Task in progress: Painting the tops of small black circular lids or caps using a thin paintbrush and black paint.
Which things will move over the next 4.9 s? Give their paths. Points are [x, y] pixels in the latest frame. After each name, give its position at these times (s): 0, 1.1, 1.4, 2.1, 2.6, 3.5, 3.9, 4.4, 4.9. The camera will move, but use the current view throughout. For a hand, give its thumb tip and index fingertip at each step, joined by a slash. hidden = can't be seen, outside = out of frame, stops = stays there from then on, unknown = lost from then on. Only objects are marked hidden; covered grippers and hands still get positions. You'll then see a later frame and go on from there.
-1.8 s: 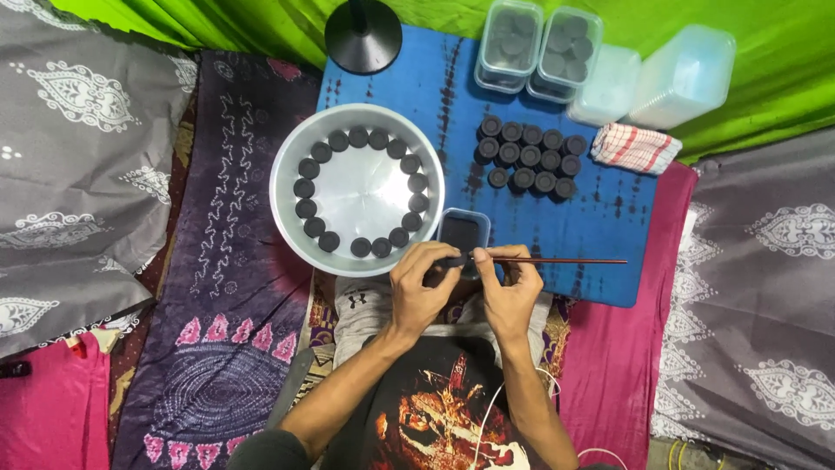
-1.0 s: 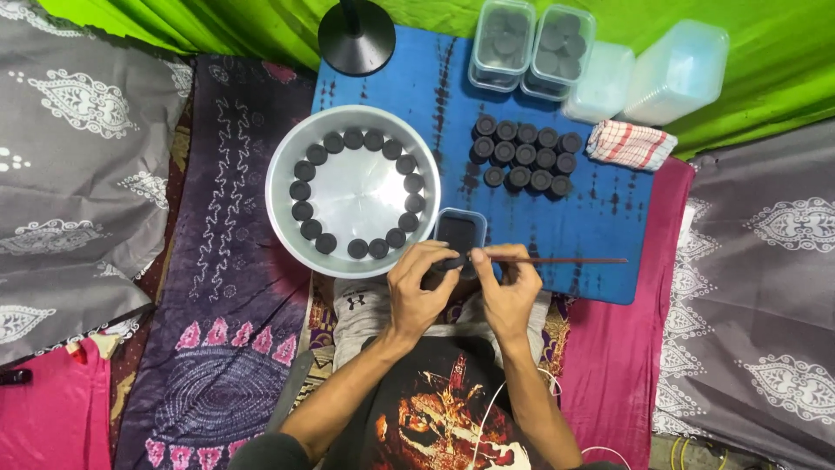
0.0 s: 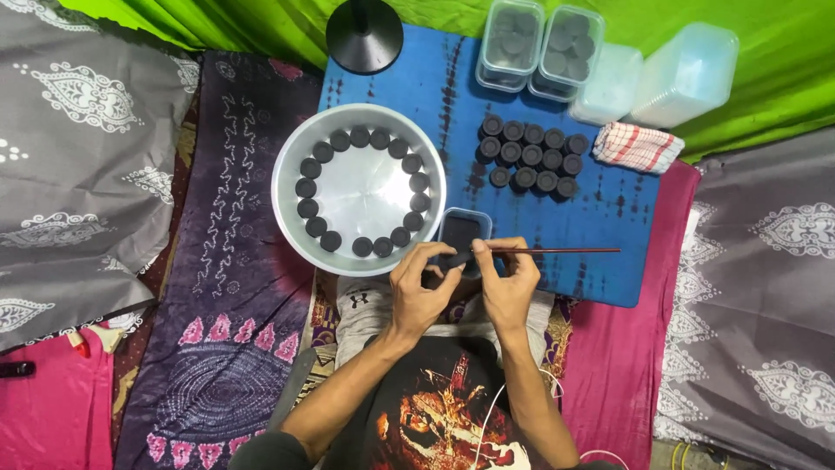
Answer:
right hand: [475, 243]/[484, 247] [475, 249]/[484, 255] [474, 249]/[484, 255] [479, 243]/[486, 249] [475, 249]/[483, 254] [473, 253]/[484, 259] [472, 253]/[470, 246] [478, 257]/[476, 255] [483, 258]/[494, 255]

